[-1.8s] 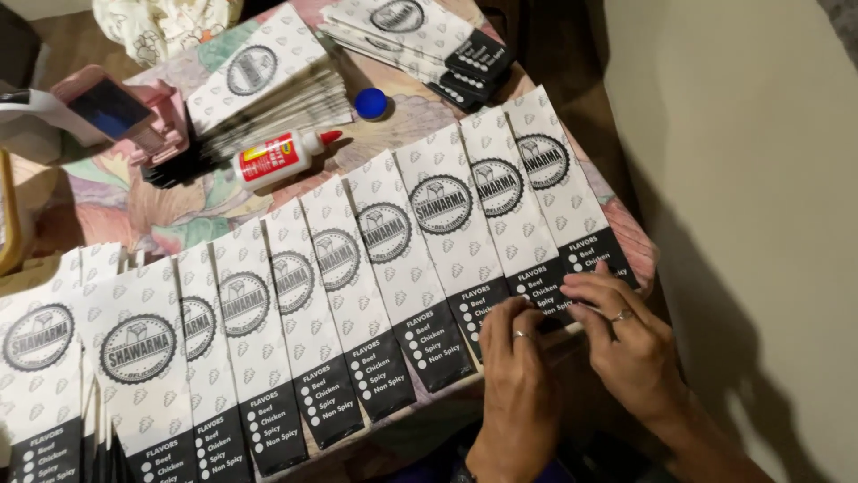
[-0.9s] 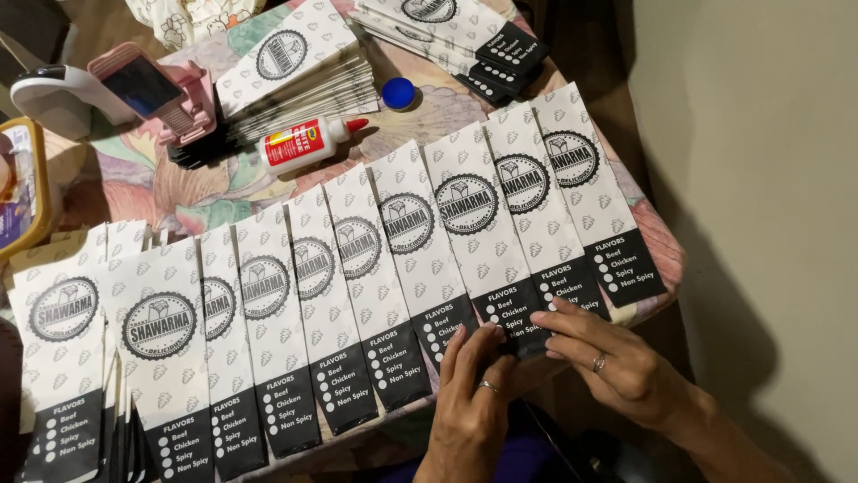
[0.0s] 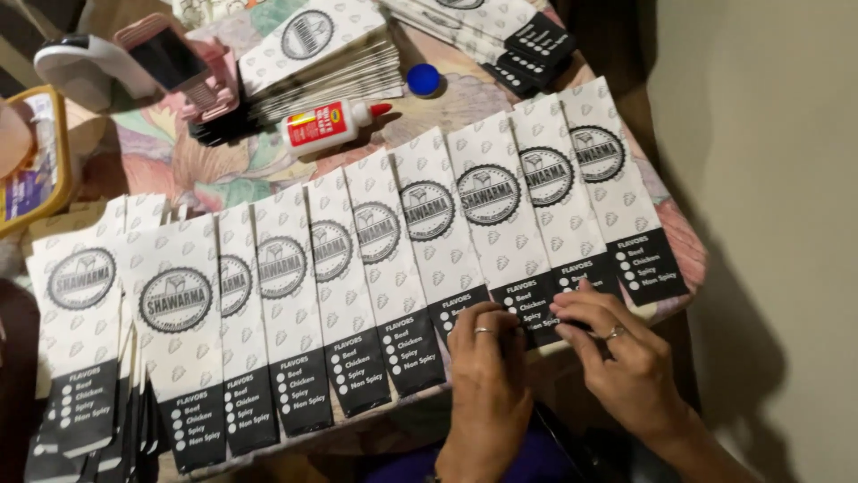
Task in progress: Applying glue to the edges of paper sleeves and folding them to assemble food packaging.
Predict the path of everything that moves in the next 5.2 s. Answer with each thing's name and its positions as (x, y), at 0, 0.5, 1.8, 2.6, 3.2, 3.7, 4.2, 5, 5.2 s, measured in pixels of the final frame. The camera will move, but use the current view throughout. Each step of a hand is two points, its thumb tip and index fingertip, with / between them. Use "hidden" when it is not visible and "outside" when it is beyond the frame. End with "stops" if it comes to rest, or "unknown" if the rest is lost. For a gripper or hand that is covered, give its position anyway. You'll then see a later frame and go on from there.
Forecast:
left hand: (523, 336)/(514, 325) (510, 353)/(517, 325) (460, 371)/(460, 375) (472, 357)/(453, 351) (435, 393)/(444, 374) (387, 413)/(393, 394) (396, 398)/(394, 397) (411, 375)/(383, 370) (392, 389)/(380, 371)
right hand: (558, 322)/(556, 314) (543, 331)/(546, 315) (499, 359)/(500, 355) (493, 349)/(485, 338) (501, 351)/(480, 347) (440, 403)/(424, 381) (434, 385)/(434, 380) (426, 376)/(416, 370) (431, 375)/(419, 369)

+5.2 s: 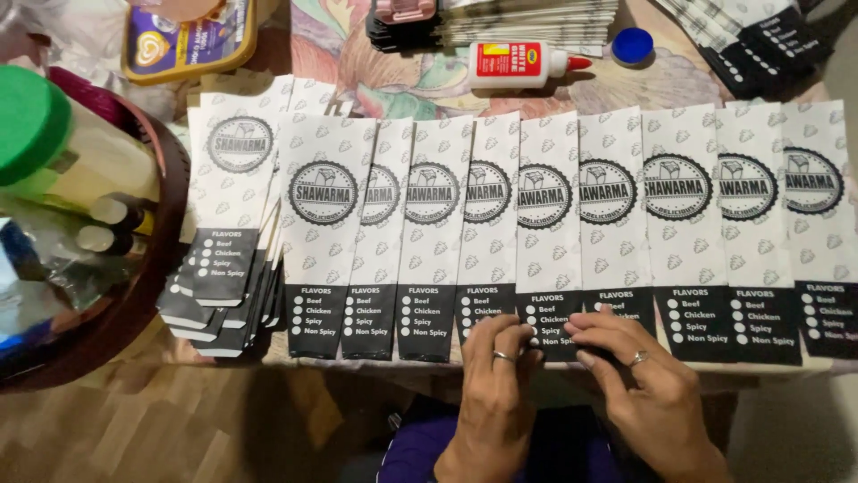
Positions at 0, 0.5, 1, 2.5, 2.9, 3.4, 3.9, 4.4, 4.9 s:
white and black shawarma paper sleeve: (491, 235) (494, 236) (488, 243) (486, 239) (468, 246) stops
left hand: (531, 351)/(530, 330) (473, 367)/(471, 345) (461, 375)/(467, 358) (443, 371)/(444, 356) (409, 372)/(411, 347) (405, 367)/(409, 355) (412, 349)/(404, 338) (400, 350)/(395, 336) (392, 348)/(389, 336)
right hand: (582, 351)/(572, 342) (512, 370)/(510, 343) (511, 372)/(512, 358) (518, 347)/(512, 332) (450, 375)/(442, 353) (454, 368)/(452, 356) (449, 353)/(454, 360) (447, 347)/(439, 343) (431, 352)/(439, 335)

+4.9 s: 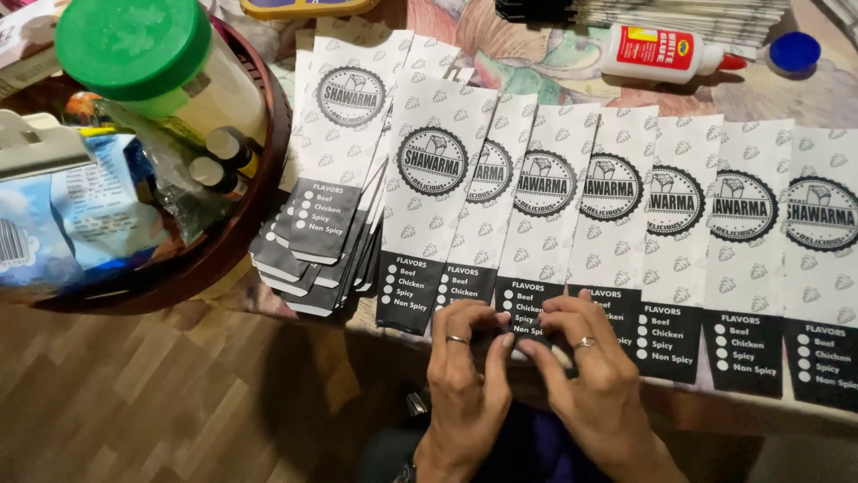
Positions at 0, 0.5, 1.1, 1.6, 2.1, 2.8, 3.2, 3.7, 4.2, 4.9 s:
white and black shawarma paper sleeve: (540, 229) (571, 227) (559, 232) (561, 229) (589, 227) stops
white and black shawarma paper sleeve: (481, 216) (486, 218) (484, 220) (485, 222) (489, 223) (495, 226) (497, 226) (497, 224) (493, 224) (489, 225)
left hand: (496, 331)/(496, 318) (468, 354)/(468, 338) (453, 357)/(451, 323) (438, 347)/(455, 324) (452, 356)/(464, 331) (455, 343)/(455, 334) (460, 334)/(453, 324) (479, 333)/(454, 314) (446, 329)/(445, 313) (374, 344)/(386, 310)
right hand: (529, 342)/(543, 326) (575, 345)/(574, 331) (479, 359)/(477, 328) (501, 365)/(510, 324) (495, 369)/(494, 340) (500, 347)/(500, 343) (486, 337)/(496, 327) (504, 336)/(498, 330) (492, 334)/(499, 327) (423, 352)/(423, 328)

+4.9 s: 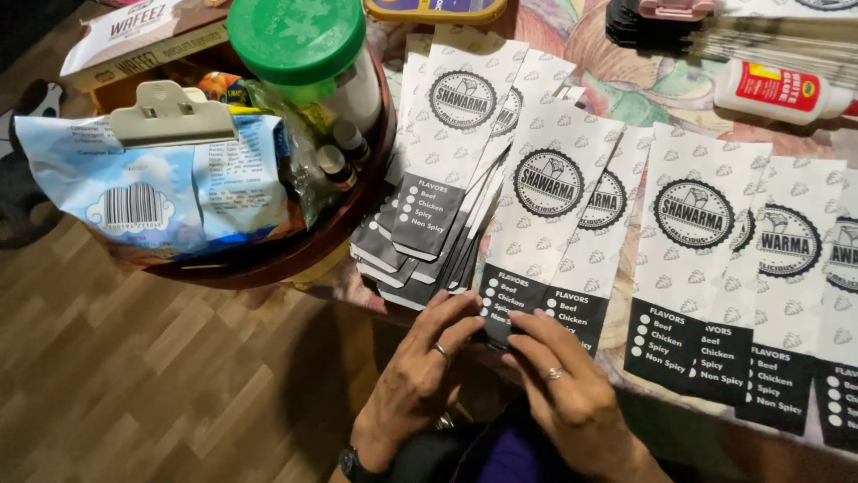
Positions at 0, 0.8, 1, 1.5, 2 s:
left hand: (460, 350)/(481, 318) (481, 345)/(485, 320) (485, 332)/(482, 327) (480, 323)/(478, 307) (483, 318)/(467, 302)
right hand: (510, 365)/(513, 340) (527, 353)/(525, 347) (526, 345)/(525, 347) stops

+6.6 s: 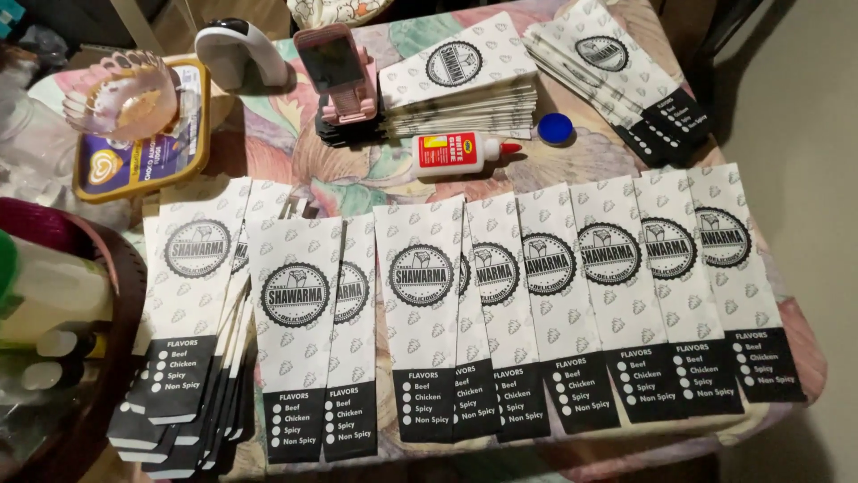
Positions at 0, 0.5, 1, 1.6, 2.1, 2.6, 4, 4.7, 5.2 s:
white and black shawarma paper sleeve: (677, 286) (677, 286) (677, 286) (677, 286) (677, 286) (677, 286) (601, 300) hidden hidden
white and black shawarma paper sleeve: (619, 295) (619, 295) (619, 295) (619, 295) (619, 295) (619, 295) (551, 303) hidden hidden
white and black shawarma paper sleeve: (556, 302) (556, 302) (556, 302) (556, 302) (556, 302) (556, 302) (496, 310) hidden hidden
white and black shawarma paper sleeve: (295, 338) (295, 338) (295, 338) (295, 338) (295, 338) (295, 338) (307, 325) hidden hidden

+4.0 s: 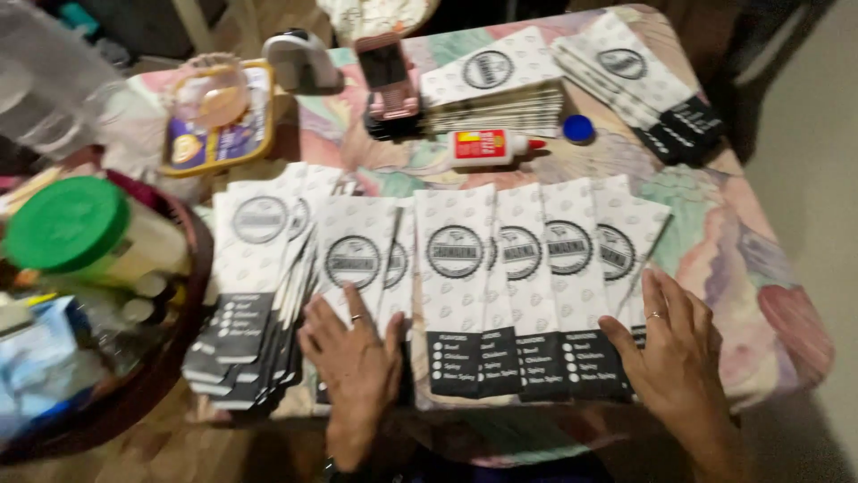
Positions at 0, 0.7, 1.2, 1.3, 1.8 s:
white and black shawarma paper sleeve: (454, 288) (455, 292) (461, 269) (455, 278) (452, 307)
left hand: (398, 314)/(346, 283) (463, 321)/(429, 285) (423, 281)/(460, 259) (409, 286)/(447, 252) (447, 291)/(475, 282)
right hand: (605, 323)/(647, 270) (480, 322)/(525, 246) (498, 328)/(451, 231) (508, 327)/(466, 239) (543, 412)/(533, 320)

